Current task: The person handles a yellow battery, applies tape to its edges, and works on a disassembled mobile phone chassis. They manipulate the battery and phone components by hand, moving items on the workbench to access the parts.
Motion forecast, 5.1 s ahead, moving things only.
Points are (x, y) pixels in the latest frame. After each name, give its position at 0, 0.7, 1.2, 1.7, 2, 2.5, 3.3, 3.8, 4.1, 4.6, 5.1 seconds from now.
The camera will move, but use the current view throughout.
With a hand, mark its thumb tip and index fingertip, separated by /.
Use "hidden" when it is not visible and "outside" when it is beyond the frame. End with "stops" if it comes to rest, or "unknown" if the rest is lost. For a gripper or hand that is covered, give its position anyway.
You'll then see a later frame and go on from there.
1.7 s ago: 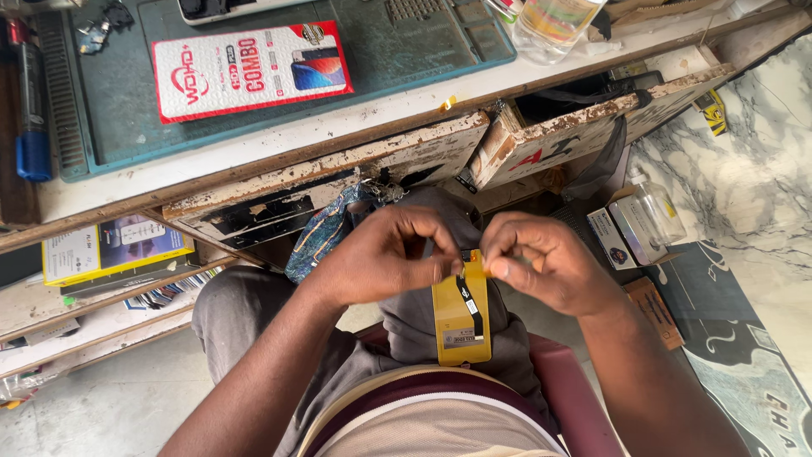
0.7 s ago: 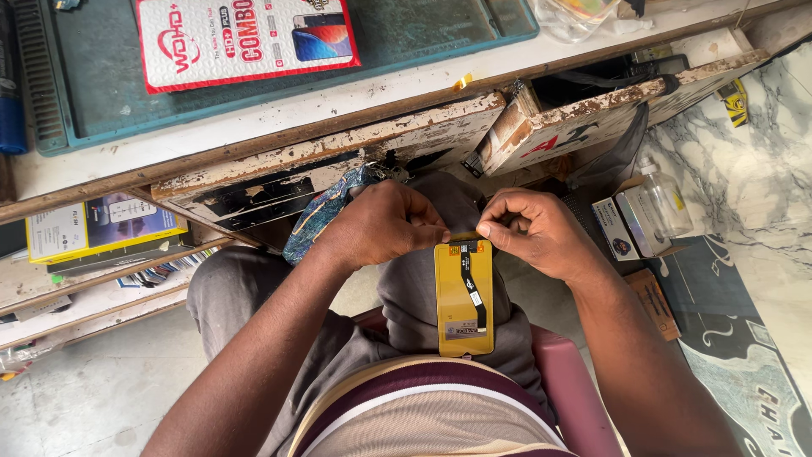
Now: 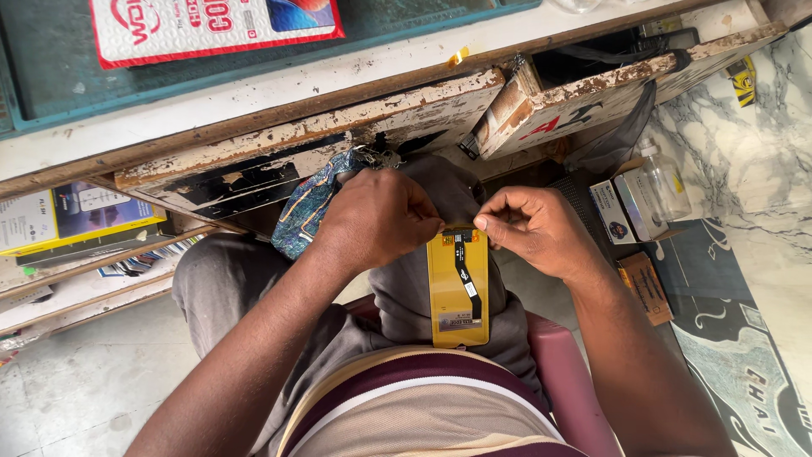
thin strip of amber tape: (459, 226) (458, 226) (459, 235) (458, 236) (459, 234) (460, 234) (460, 240) (461, 242) (464, 242) (466, 243) (474, 246)
left hand: (434, 225)/(428, 222) (432, 224)/(426, 222) (429, 231)/(428, 229) (431, 231)/(430, 230) (430, 230)/(429, 227) (432, 231)/(430, 227) (431, 236)/(430, 233) (431, 237)/(431, 232) (436, 237)/(432, 234) (438, 237)/(441, 233) (445, 242)/(450, 237)
right hand: (480, 222)/(478, 224) (478, 222)/(478, 224) (483, 232)/(481, 233) (482, 233)/(482, 235) (482, 233)/(481, 235) (482, 236)/(482, 236) (484, 236)/(481, 241) (487, 241)/(486, 243) (492, 243)/(488, 243) (495, 245)/(492, 241) (502, 252)/(499, 245)

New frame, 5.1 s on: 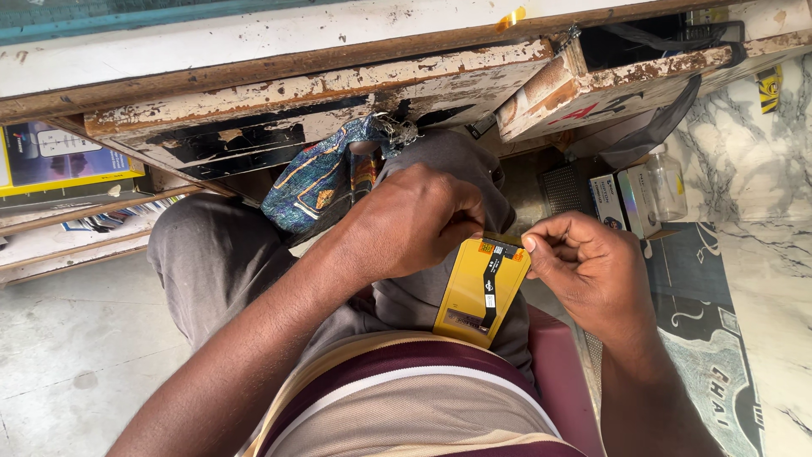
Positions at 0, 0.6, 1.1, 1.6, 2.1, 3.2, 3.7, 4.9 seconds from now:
thin strip of amber tape: (502, 239) (482, 233) stops
left hand: (475, 231)/(480, 226) (453, 231)/(449, 225) (448, 231)/(444, 223) (450, 231)/(447, 222) (450, 232)/(446, 226) (451, 230)/(449, 226) (451, 230)/(451, 224) (448, 234)/(465, 218)
right hand: (530, 247)/(527, 239) (510, 237)/(507, 233) (505, 231)/(503, 229) (505, 234)/(503, 231) (503, 235)/(501, 233) (522, 222)/(506, 225) (508, 236)/(504, 232) (514, 235)/(507, 231)

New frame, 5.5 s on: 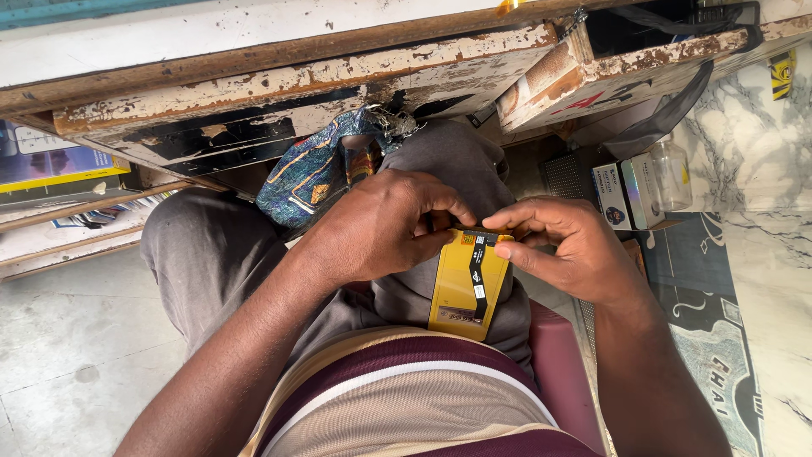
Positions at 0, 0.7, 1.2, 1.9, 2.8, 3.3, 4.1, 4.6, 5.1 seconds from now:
thin strip of amber tape: (481, 230) (488, 239) (490, 242) hidden hidden hidden hidden (489, 247) (494, 245)
left hand: (454, 243)/(469, 222) (464, 235)/(459, 232) (479, 237)/(468, 236) (475, 251)/(462, 248) (477, 253)/(467, 250) (481, 255)/(472, 252) (475, 253)/(476, 250) (465, 251)/(473, 250) (458, 249)/(479, 244)
right hand: (504, 252)/(492, 227) (508, 266)/(494, 235) (511, 268)/(497, 238) (499, 253)/(496, 241) (498, 268)/(500, 242) (494, 260)/(494, 243) (503, 256)/(496, 242) (513, 257)/(497, 242) (521, 264)/(518, 233)

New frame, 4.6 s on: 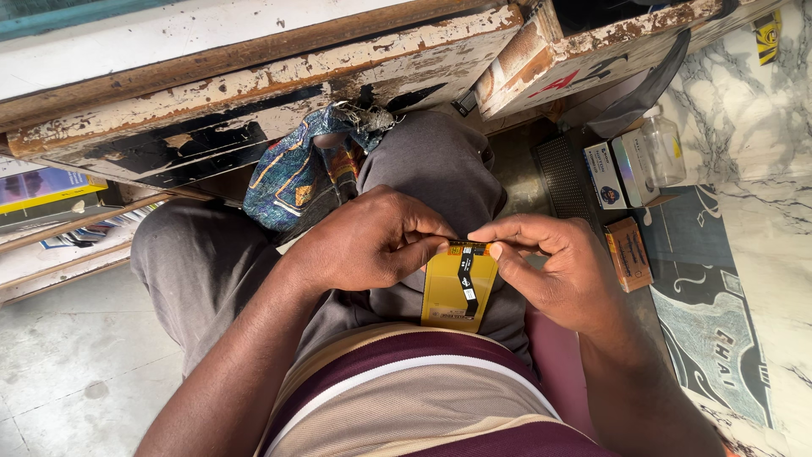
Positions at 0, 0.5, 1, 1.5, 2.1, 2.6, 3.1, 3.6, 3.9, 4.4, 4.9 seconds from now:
yellow phone display panel with flex cable: (458, 286) (462, 285) (467, 288) (486, 287) (480, 283) (443, 242) (427, 221) stops
left hand: (444, 249)/(453, 247) (437, 248)/(459, 240) (470, 264)/(477, 256) (490, 286)/(496, 269) (477, 271)/(484, 260) (436, 230)/(443, 217) (430, 229)/(421, 207) (433, 233)/(416, 203) (416, 225)/(412, 201) (401, 214)/(413, 206) (371, 191)/(411, 207)
right hand: (494, 251)/(478, 238) (503, 257)/(498, 226) (510, 264)/(523, 254) (529, 276)/(545, 267) (520, 272)/(541, 252) (461, 245)/(472, 234) (440, 231)/(446, 221) (440, 229)/(440, 218) (440, 229)/(447, 219) stops

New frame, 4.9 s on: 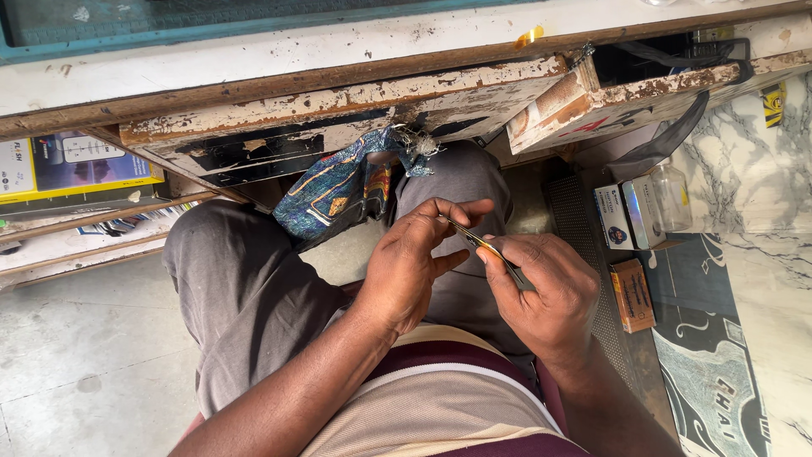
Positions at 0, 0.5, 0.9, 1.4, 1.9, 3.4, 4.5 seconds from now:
yellow phone display panel with flex cable: (473, 239) (478, 245) (482, 263) (474, 268) (462, 276) (452, 250) (361, 246)
left hand: (426, 207)/(461, 224) (435, 218)/(471, 219) (464, 218)/(480, 223) (462, 222)/(476, 224) (468, 219)/(473, 225) (343, 229)/(424, 205) (238, 234)/(368, 177)
right hand: (484, 252)/(495, 242) (493, 249)/(503, 242) (500, 249)/(506, 244) (506, 243)/(501, 231) (506, 234)/(495, 224) (526, 232)/(511, 219) (438, 286)/(436, 261)

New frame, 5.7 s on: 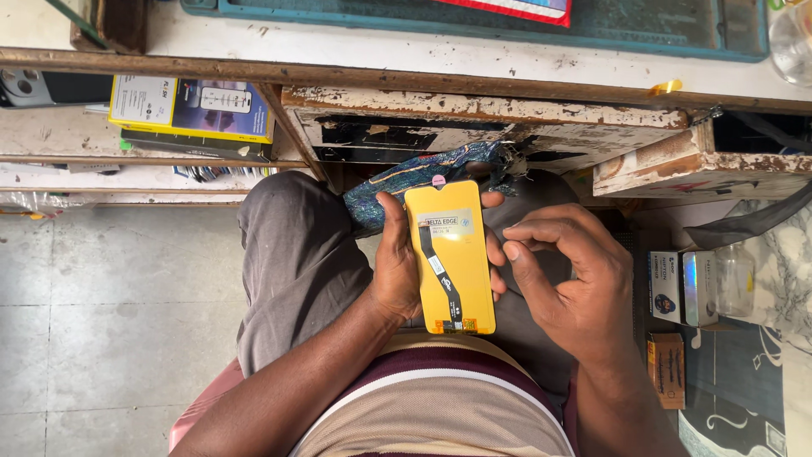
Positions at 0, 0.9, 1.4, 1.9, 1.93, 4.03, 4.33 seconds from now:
yellow phone display panel with flex cable: (450, 258) (451, 245) (453, 244) (452, 244) (452, 244) (427, 193) (391, 183)
left hand: (370, 195)/(495, 196) (360, 192)/(475, 175) (365, 197)/(485, 198) (365, 197)/(485, 198) (365, 197)/(484, 198) (401, 309)/(463, 119) (334, 290)/(450, 110)
right hand: (508, 243)/(513, 231) (441, 291)/(444, 267) (439, 285)/(452, 282) (442, 289)/(453, 284) (442, 290)/(454, 284) outside unknown

